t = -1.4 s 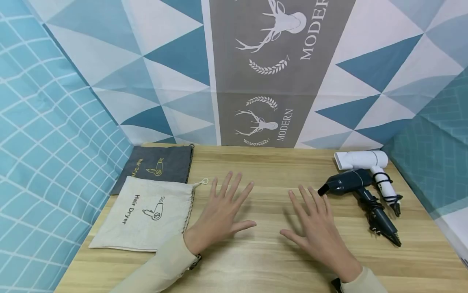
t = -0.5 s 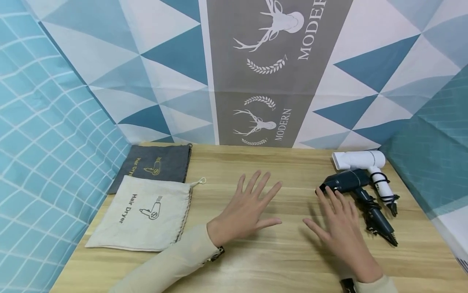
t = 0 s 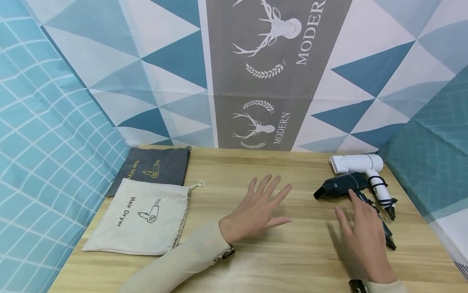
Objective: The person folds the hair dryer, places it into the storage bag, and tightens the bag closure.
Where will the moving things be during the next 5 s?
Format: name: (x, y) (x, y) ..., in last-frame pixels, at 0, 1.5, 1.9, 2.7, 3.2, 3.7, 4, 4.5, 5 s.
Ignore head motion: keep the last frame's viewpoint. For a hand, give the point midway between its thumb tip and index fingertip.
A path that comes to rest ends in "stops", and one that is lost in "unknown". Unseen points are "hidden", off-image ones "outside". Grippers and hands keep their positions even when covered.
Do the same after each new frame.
dark teal hair dryer: (350, 186) (351, 185) (353, 186) (351, 192) (345, 193) (336, 190) (331, 189) (326, 187) (308, 187)
left hand: (288, 204) (335, 188) (334, 182) (333, 192) (327, 193) (318, 195) (313, 195) (307, 196) (290, 197)
right hand: (341, 200) (362, 209) (364, 209) (365, 219) (356, 221) (347, 219) (344, 218) (339, 217) (323, 216)

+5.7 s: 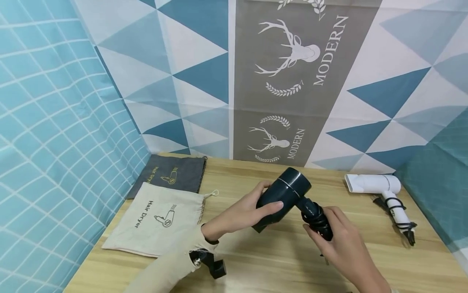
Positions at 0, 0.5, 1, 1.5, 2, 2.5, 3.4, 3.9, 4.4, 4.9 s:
dark teal hair dryer: (291, 196) (274, 201) (275, 203) (269, 221) (267, 218) (269, 219) (270, 227) (270, 228) (269, 221) (268, 220)
left hand: (276, 195) (268, 190) (272, 195) (277, 200) (271, 201) (270, 204) (269, 210) (269, 205) (268, 195) (266, 196)
right hand: (307, 221) (293, 225) (297, 228) (287, 245) (281, 238) (283, 235) (286, 243) (285, 237) (286, 230) (286, 228)

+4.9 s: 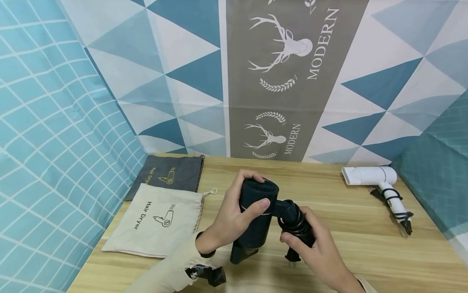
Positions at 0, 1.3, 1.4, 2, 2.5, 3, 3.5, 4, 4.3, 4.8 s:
dark teal hair dryer: (264, 216) (275, 228) (274, 226) (272, 222) (277, 224) (270, 228) (268, 229) (269, 229) (270, 228) (280, 224)
cream drawstring bag: (157, 221) (157, 221) (157, 221) (157, 221) (157, 221) (157, 221) (157, 221) (158, 224) (164, 227) (221, 216)
left hand: (261, 192) (263, 203) (262, 201) (261, 195) (273, 197) (236, 205) (197, 222) (192, 221) (192, 228) (233, 217)
right hand: (283, 224) (286, 226) (286, 225) (288, 227) (284, 247) (283, 248) (281, 248) (282, 248) (283, 248) (293, 248)

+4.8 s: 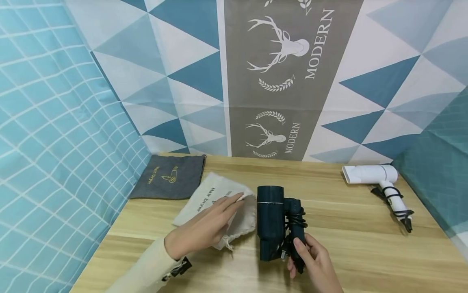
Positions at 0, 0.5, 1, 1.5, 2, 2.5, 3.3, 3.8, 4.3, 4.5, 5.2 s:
dark teal hair dryer: (278, 221) (289, 217) (289, 218) (282, 224) (278, 236) (284, 242) (276, 229) (276, 230) (272, 232) (274, 227) (269, 235)
cream drawstring bag: (216, 209) (239, 199) (248, 198) (248, 198) (251, 193) (270, 198) (257, 197) (260, 200) (262, 202) (262, 200) (258, 201)
left hand: (232, 213) (252, 200) (259, 200) (256, 198) (263, 200) (276, 211) (267, 214) (273, 219) (270, 217) (272, 214) (270, 221)
right hand: (291, 244) (303, 240) (306, 240) (298, 239) (290, 245) (295, 248) (290, 238) (288, 243) (285, 258) (289, 256) (283, 249)

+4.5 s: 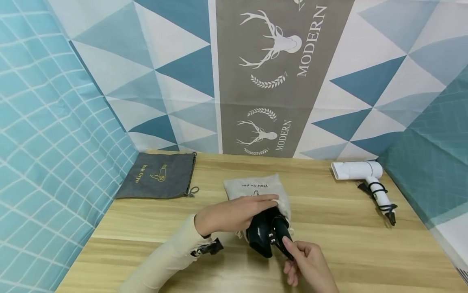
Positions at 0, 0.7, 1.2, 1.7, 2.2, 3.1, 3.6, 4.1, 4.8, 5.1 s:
cream drawstring bag: (257, 200) (254, 202) (252, 204) (256, 208) (256, 208) (263, 207) (257, 208) (255, 214) stops
left hand: (265, 213) (264, 220) (263, 218) (266, 218) (270, 219) (271, 222) (269, 230) (253, 239) (229, 257) (223, 251)
right hand: (282, 254) (276, 247) (282, 237) (269, 246) (269, 245) (266, 235) (280, 236) (288, 252) (286, 247) (296, 256)

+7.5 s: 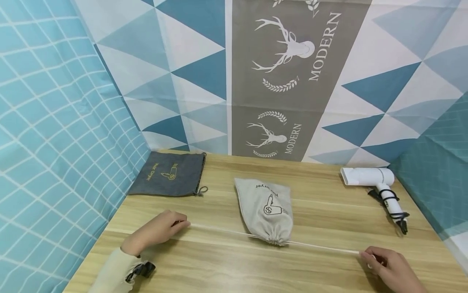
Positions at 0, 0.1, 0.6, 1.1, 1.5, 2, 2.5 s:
left hand: (178, 230) (181, 232) (202, 222) (226, 219) (261, 216) (289, 199) (315, 188)
right hand: (359, 259) (357, 258) (356, 248) (359, 246) (368, 240) (388, 220) (394, 208)

